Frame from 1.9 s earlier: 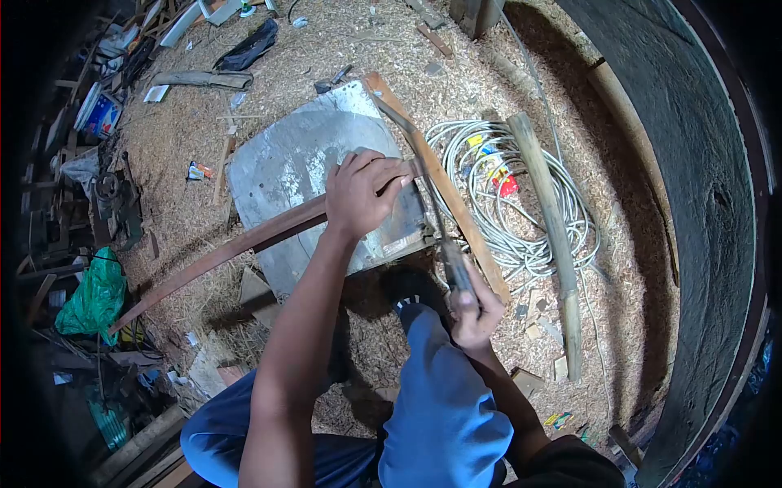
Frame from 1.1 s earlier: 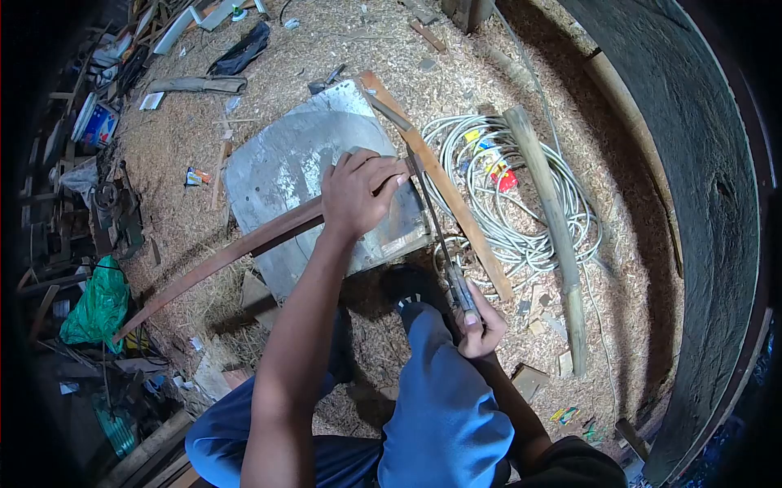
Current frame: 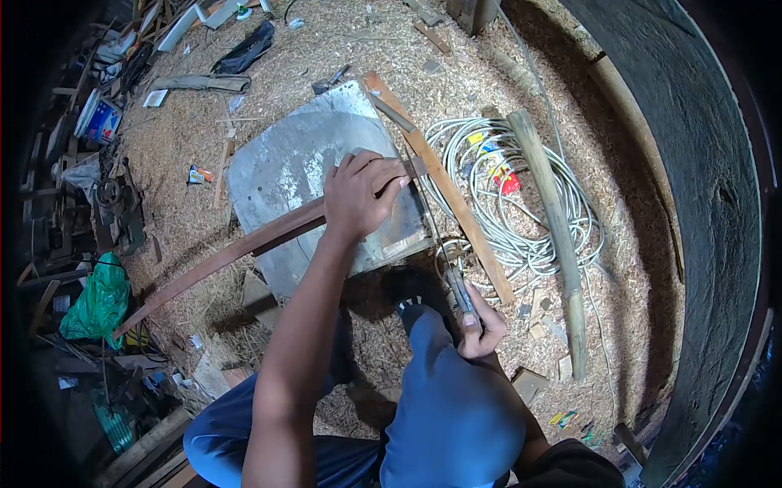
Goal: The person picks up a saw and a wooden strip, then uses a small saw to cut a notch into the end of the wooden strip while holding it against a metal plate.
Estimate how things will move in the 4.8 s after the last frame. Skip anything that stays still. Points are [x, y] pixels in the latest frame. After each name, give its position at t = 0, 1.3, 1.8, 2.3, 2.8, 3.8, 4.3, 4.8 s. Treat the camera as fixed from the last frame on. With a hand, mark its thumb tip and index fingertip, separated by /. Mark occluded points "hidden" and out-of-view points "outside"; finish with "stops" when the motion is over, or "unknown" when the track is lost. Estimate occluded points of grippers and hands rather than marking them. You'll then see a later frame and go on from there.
small hand saw: [442, 248] [439, 239] [476, 233] stops
long reddish-brown wooden strip: [263, 233] [262, 236] [266, 237] [269, 233] [268, 235] [268, 218] [264, 215] [275, 225]
left hand: [401, 178]/[393, 163] [404, 178]/[394, 165] [401, 177]/[391, 162] [403, 186]/[400, 160] [401, 184]/[393, 161] [389, 167]/[388, 154] [392, 168]/[391, 155] [392, 180]/[386, 155]
right hand: [465, 314]/[468, 280] [465, 299]/[466, 266] [497, 300]/[495, 263] [496, 293]/[493, 261] [497, 293]/[496, 261] [499, 288]/[498, 257] unknown

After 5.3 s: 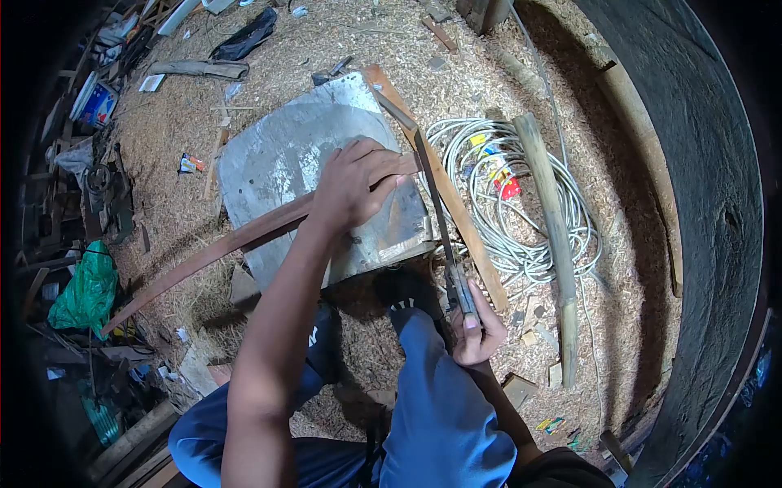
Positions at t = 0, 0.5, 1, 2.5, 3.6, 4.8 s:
right hand: [470, 313]/[470, 278] [465, 319]/[469, 284] [450, 319]/[457, 284] [459, 318]/[462, 285] stops

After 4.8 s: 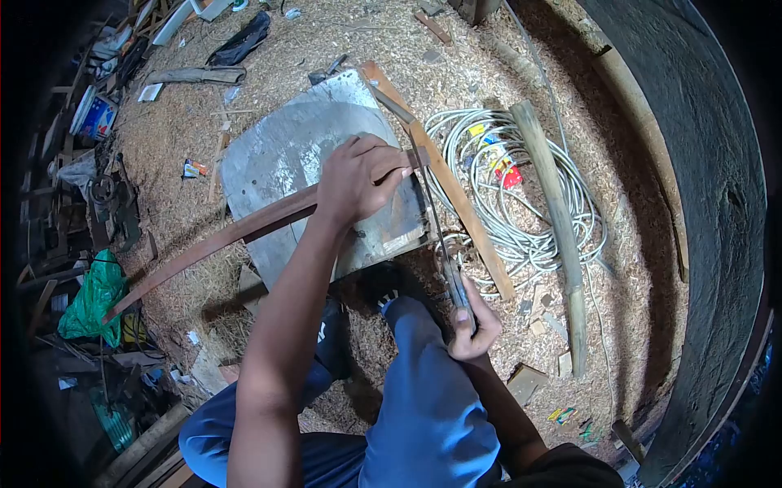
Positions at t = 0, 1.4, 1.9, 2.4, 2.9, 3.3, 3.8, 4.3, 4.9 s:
small hand saw: [442, 242] [443, 242] [457, 236] [445, 245] [446, 249] [444, 246] [441, 243] [439, 235] [439, 233]
right hand: [460, 303]/[462, 271] [461, 304]/[465, 268] [476, 306]/[480, 268] [465, 312]/[469, 278] [464, 314]/[466, 282] [461, 310]/[465, 278] [457, 308]/[463, 275] [457, 304]/[460, 273] [456, 297]/[459, 266]

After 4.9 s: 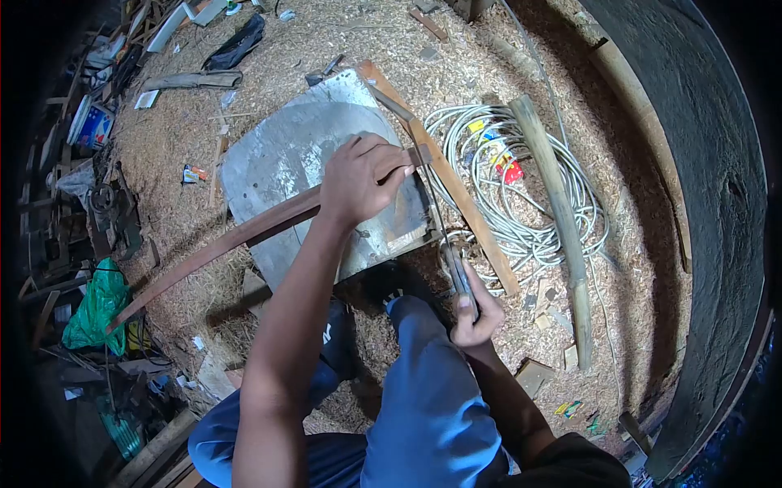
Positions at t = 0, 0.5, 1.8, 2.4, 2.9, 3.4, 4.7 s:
small hand saw: [444, 231] [448, 246] [444, 235] [452, 234] stops
long reddish-brown wooden strip: [257, 224] [252, 225] [243, 233] [238, 236] [235, 236] [229, 258] [252, 236]
right hand: [462, 294]/[464, 263] [464, 306]/[467, 273] [464, 298]/[466, 265] [479, 293]/[478, 260] [481, 290]/[480, 254] stops

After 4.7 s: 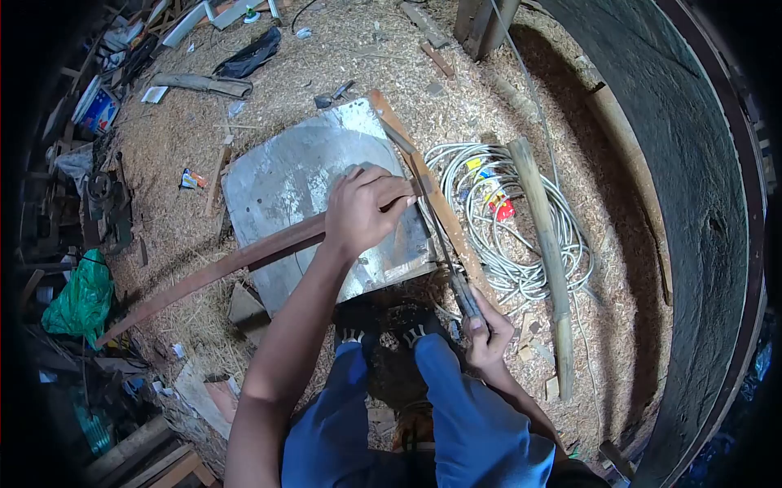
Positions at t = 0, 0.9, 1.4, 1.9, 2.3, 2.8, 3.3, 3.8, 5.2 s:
small hand saw: [448, 261] [458, 273] [454, 261] [457, 266] [453, 259] [458, 273] [451, 252] [445, 221] [467, 264]
long reddish-brown wooden strip: [255, 251] [258, 253] [260, 250] [258, 251] [258, 250] [257, 250] [257, 250] [260, 237] [268, 247]
left hand: [409, 196]/[408, 186] [409, 197]/[405, 184] [410, 196]/[411, 185] [409, 198]/[406, 186] [410, 197]/[407, 184] [409, 195]/[406, 183] [409, 196]/[407, 184] [401, 175]/[401, 162] [410, 183]/[404, 170]
right hand: [473, 315]/[475, 282] [482, 326]/[482, 296] [481, 316]/[478, 288] [482, 321]/[483, 290] [475, 309]/[478, 279] [479, 323]/[478, 293] [478, 305]/[476, 277] [475, 274]/[470, 243] [492, 313]/[491, 280]

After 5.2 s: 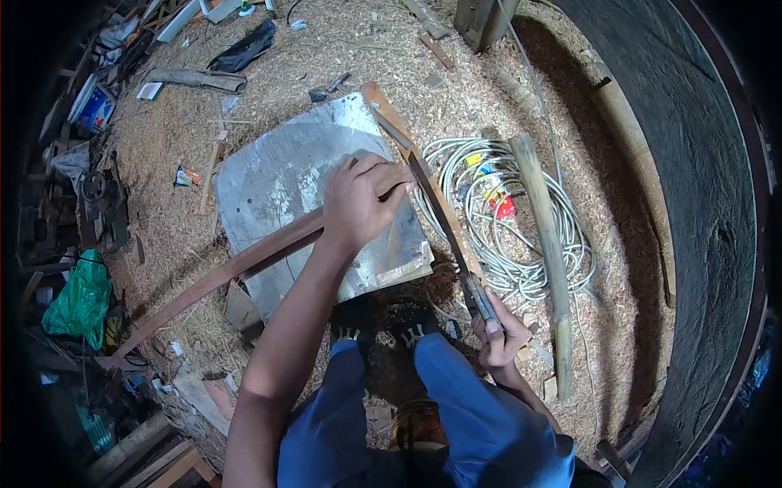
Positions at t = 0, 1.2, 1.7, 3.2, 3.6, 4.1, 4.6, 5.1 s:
small hand saw: [464, 267] [466, 269] [455, 274] [449, 249] [449, 248] [454, 271] [449, 242] [456, 273]
right hand: [490, 319]/[489, 284] [490, 320]/[488, 288] [472, 329]/[475, 297] [470, 309]/[470, 280] [471, 306]/[473, 274] [474, 330]/[478, 295] [472, 304]/[472, 273] [477, 330]/[479, 296]

